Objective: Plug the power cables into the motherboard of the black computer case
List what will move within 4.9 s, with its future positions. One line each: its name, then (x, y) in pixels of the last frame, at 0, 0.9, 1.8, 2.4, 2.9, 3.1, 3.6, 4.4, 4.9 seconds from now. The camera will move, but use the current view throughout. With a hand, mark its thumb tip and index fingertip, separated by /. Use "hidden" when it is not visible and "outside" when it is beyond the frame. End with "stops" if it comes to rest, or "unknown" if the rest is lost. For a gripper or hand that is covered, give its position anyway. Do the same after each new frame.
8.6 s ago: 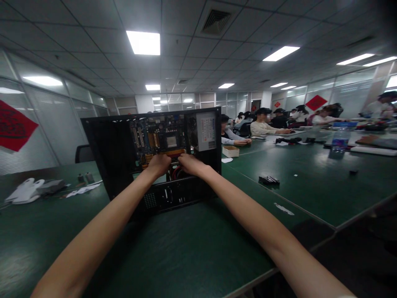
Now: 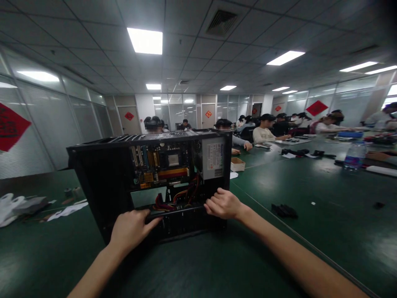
black computer case: (159, 187) (162, 184) (161, 183) (163, 184) (164, 192) (162, 189) (160, 190) (161, 202) (161, 202)
multicolored power cable bundle: (176, 199) (176, 199) (176, 199) (176, 199) (176, 199) (176, 199) (176, 199) (163, 198) (165, 190)
left hand: (159, 217)/(149, 220) (159, 221)/(146, 226) (158, 220)/(145, 225) (159, 220)/(147, 225) (158, 222)/(147, 223) (157, 221)/(148, 222) (157, 220)/(149, 220) (147, 203)/(157, 193) (161, 200)/(168, 186)
right hand: (205, 206)/(213, 208) (202, 205)/(212, 211) (201, 211)/(212, 211) (201, 210)/(211, 210) (202, 212)/(211, 211) (202, 211)/(210, 211) (202, 211)/(211, 211) (155, 215)/(158, 208) (161, 182)/(161, 183)

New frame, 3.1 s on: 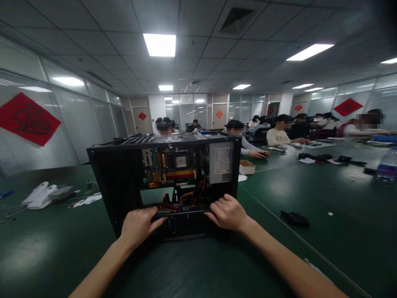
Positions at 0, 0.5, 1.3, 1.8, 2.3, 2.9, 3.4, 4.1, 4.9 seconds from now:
black computer case: (169, 189) (166, 190) (167, 198) stops
multicolored power cable bundle: (179, 200) (179, 200) (170, 197) (172, 190) (181, 193) (178, 194) (177, 193) (183, 198) (182, 198)
left hand: (164, 217)/(156, 218) (164, 217)/(157, 216) (156, 201)/(164, 192) (168, 199)/(175, 186) (176, 182)/(184, 169) (163, 188)/(165, 181) (172, 186)/(175, 184) (177, 190)/(181, 188) (175, 191)/(179, 188)
right hand: (207, 212)/(215, 213) (207, 212)/(216, 212) (162, 213)/(165, 206) (168, 182)/(168, 183) (184, 184)/(174, 178) (183, 177)/(179, 177) (185, 184)/(183, 182) (192, 195)/(191, 191) (192, 197)/(192, 193)

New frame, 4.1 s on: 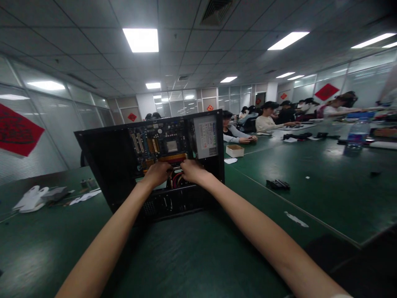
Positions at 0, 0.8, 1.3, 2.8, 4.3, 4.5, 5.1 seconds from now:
right hand: (184, 173)/(183, 171) (184, 175)/(183, 172) (181, 173)/(181, 171) (178, 170)/(175, 167) (184, 169)/(182, 169) stops

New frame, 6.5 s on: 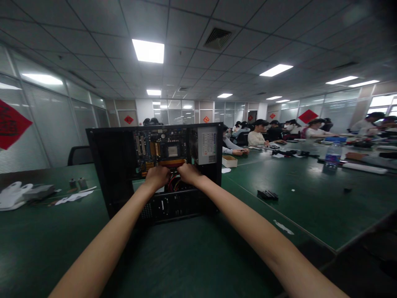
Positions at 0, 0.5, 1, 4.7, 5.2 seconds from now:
black computer case: (159, 175) (159, 175) (162, 173) (137, 185) (137, 187)
left hand: (169, 174)/(168, 177) (167, 174)/(168, 177) (165, 182)/(164, 187) unknown
right hand: (183, 175)/(180, 174) (180, 175)/(184, 176) (203, 190)/(201, 186) (99, 236)/(100, 220) (97, 235)/(99, 223)

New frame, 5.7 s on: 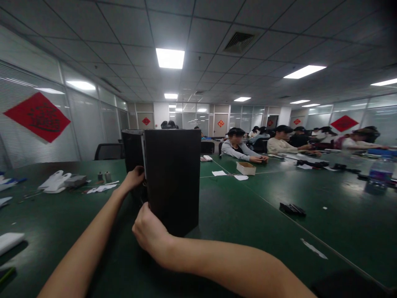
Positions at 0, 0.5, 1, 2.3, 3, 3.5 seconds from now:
black computer case: (161, 180) (170, 180) (186, 169) (187, 172) stops
multicolored power cable bundle: hidden (166, 188) (166, 188) (186, 177) (194, 176) (199, 171)
left hand: (147, 171)/(148, 172) (152, 177)/(153, 181) (176, 183)/(171, 186) (175, 175)/(176, 178) (183, 174)/(182, 171) (187, 169)/(193, 152)
right hand: (134, 233)/(139, 221) (167, 223)/(175, 205) (215, 188)/(218, 189) (181, 184)/(185, 180) (185, 175)/(181, 166) (204, 161)/(190, 149)

